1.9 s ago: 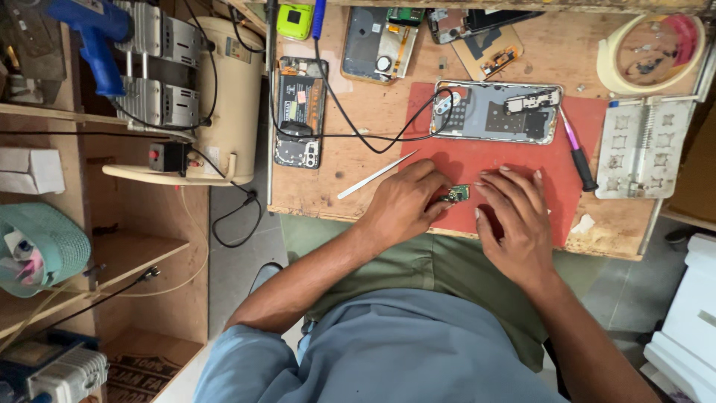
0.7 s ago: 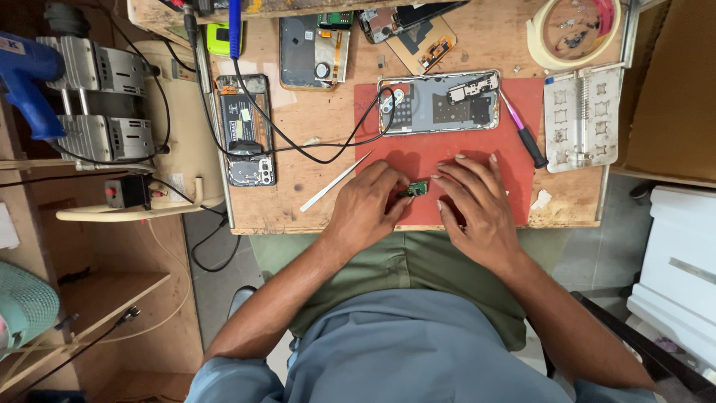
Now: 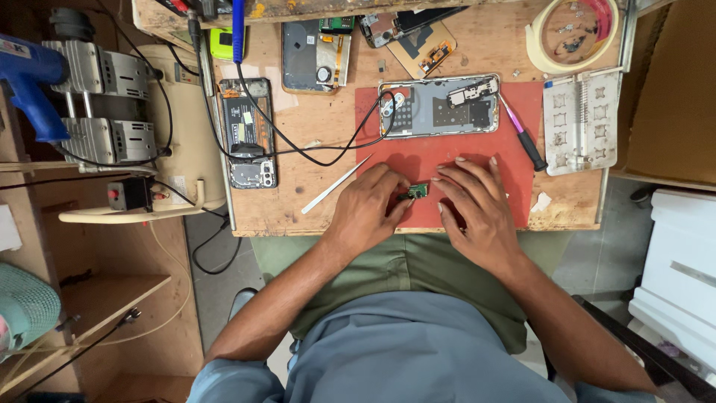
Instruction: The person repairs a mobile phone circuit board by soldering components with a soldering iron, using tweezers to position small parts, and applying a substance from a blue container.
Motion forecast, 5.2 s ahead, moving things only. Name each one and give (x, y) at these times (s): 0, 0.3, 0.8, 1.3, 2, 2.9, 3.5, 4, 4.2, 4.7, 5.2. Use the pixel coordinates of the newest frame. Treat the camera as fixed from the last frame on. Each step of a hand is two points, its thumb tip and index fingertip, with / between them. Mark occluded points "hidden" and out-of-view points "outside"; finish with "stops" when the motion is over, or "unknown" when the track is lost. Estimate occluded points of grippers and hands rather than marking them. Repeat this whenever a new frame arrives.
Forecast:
roll of masking tape: (572, 34) (572, 34) (572, 34) (572, 34) (572, 34) (572, 34) (558, 40) (524, 29) (526, 26) (525, 24) (519, 30)
right hand: (444, 205)/(437, 180) (443, 205)/(438, 180) (443, 205)/(438, 180) (443, 205)/(438, 180) (444, 205)/(440, 180) (533, 113)/(542, 92) (548, 91)/(544, 62) (513, 70)/(515, 55) (520, 65)/(516, 48) (514, 62)/(519, 49) (512, 68)/(514, 50)

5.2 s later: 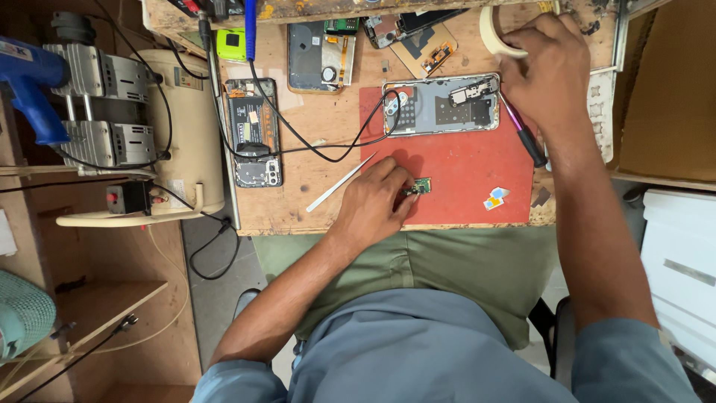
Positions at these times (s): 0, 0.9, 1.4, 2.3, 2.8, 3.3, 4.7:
roll of masking tape: (520, 23) (527, 54) stops
pink and black screwdriver: (521, 130) (521, 130) (545, 125) (548, 131) stops
left hand: (412, 198)/(406, 188) (412, 200)/(407, 187) (411, 202)/(406, 191) (411, 200)/(405, 190) (399, 199)/(396, 195) (395, 199)/(398, 193) (412, 205)/(409, 189)
right hand: (510, 63)/(512, 46) (527, 108)/(537, 99) (537, 126)/(540, 110) (430, 206)/(428, 193) (440, 205)/(426, 193) (439, 208)/(431, 200) (528, 133)/(525, 125)

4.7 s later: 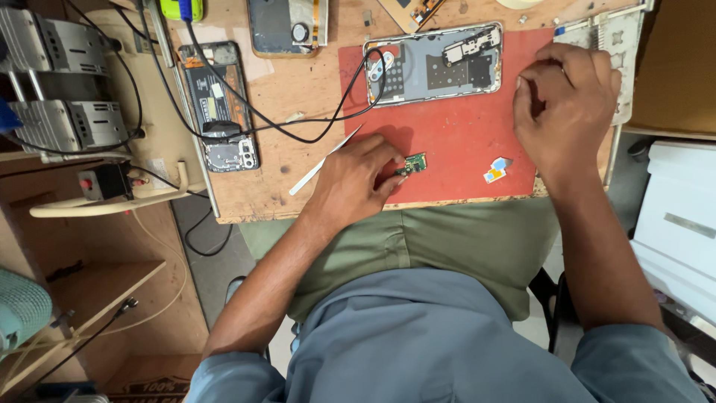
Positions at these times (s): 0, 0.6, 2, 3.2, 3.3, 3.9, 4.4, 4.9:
small green circuit board: (414, 165) (415, 161) (415, 189) (412, 181) (412, 181) (419, 176) (459, 310) (475, 254)
left hand: (398, 180)/(394, 163) (396, 177)/(391, 163) (395, 187)/(378, 204) (379, 191)/(397, 177) (381, 189)/(397, 175) (402, 181)/(399, 169) (419, 320)/(437, 275) (439, 278)/(436, 254)
right hand: (529, 94)/(526, 85) (423, 175)/(420, 147) (437, 198)/(439, 174) (425, 187)/(428, 175) (426, 187)/(428, 175) (429, 178)/(432, 168) (492, 295)/(486, 284) (473, 261)/(504, 219)

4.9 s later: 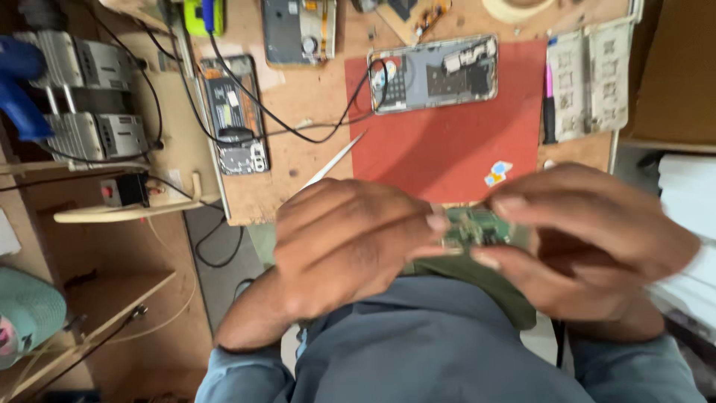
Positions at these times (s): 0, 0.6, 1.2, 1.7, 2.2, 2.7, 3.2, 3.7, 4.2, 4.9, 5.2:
small green circuit board: (477, 228) (457, 183) (456, 185) (454, 185) (454, 179) (455, 180) (457, 178) (457, 170) stops
left hand: (442, 249)/(438, 221) (421, 196)/(413, 176) (420, 194)/(412, 174) (423, 196)/(412, 176) (428, 196)/(413, 177) (427, 196)/(414, 178) (430, 197)/(417, 175) (436, 193)/(427, 183) (428, 192)/(421, 183) (427, 187)/(421, 184) (428, 185)/(422, 184)
right hand: (477, 243)/(504, 196) (465, 193)/(485, 145) (460, 198)/(486, 153) (460, 192)/(484, 151) (469, 189)/(479, 146) (470, 190)/(477, 142) (471, 188)/(475, 141) (458, 181)/(458, 141) (458, 183)/(451, 152) (457, 183)/(452, 154) (455, 182)/(454, 159)

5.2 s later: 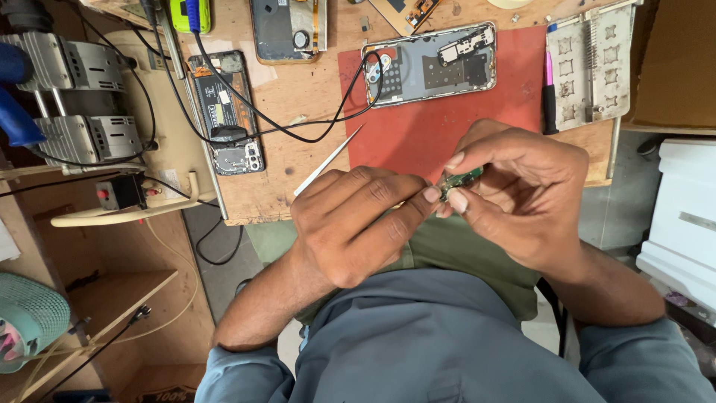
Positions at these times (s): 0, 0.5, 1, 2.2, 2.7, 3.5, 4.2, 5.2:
small green circuit board: (459, 180) (457, 183) (452, 196) (452, 204) (452, 203) (451, 201) (451, 193) (422, 201)
left hand: (427, 196)/(421, 196) (436, 206)/(425, 192) (430, 211)/(415, 196) (425, 215)/(411, 201) (427, 215)/(412, 197) (424, 219)/(411, 199) (429, 215)/(414, 191) (402, 203)/(397, 195)
right hand: (455, 191)/(453, 169) (458, 193)/(449, 162) (463, 209)/(458, 157) (460, 213)/(473, 166) (460, 216)/(473, 167) (460, 218)/(465, 162) (461, 207)/(463, 159) (434, 208)/(421, 183)

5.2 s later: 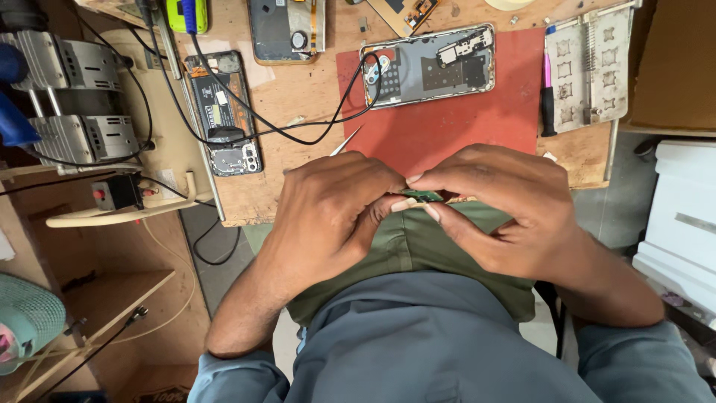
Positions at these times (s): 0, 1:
small green circuit board: (422, 196) (425, 145)
left hand: (401, 198)/(397, 190) (369, 200)/(350, 194)
right hand: (434, 203)/(421, 178) (437, 155)/(438, 135)

